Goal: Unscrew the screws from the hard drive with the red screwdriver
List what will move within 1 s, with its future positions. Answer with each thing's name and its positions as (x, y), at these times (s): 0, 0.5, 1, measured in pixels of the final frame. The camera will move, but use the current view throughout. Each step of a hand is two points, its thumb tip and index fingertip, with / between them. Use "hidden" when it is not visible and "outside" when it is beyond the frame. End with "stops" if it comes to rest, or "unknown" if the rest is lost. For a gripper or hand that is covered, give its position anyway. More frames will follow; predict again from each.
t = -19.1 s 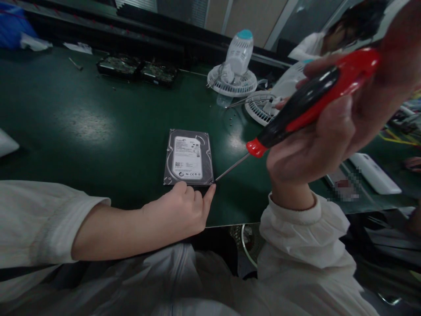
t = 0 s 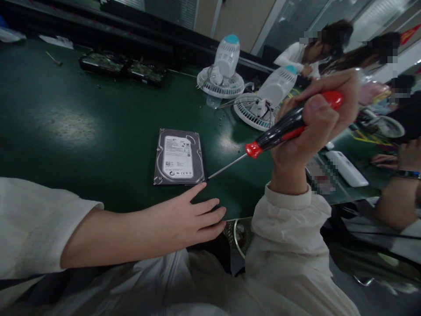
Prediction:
left hand: (202, 231)/(223, 226) (203, 231)/(223, 226) (194, 245)/(224, 226)

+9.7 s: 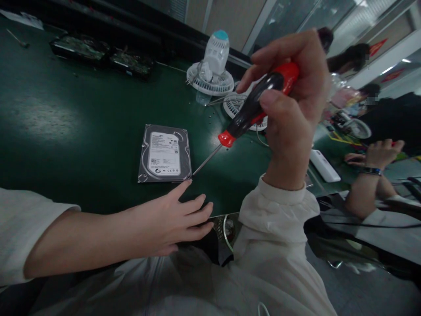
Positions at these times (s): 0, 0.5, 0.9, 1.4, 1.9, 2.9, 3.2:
red and black screwdriver: (249, 112) (251, 118) (256, 118) (259, 117) (275, 109) (203, 141) (206, 143)
left hand: (181, 248)/(213, 226) (181, 246)/(214, 225) (183, 244)/(215, 223) (183, 242)/(215, 223) (186, 225)/(210, 223) (192, 237)/(202, 229) (193, 237)/(202, 229)
right hand: (259, 94)/(260, 60) (250, 104)/(259, 73) (262, 114)/(265, 66) (294, 106)/(276, 61) (313, 89)/(297, 49) (196, 145)/(204, 140) (211, 123)/(215, 120)

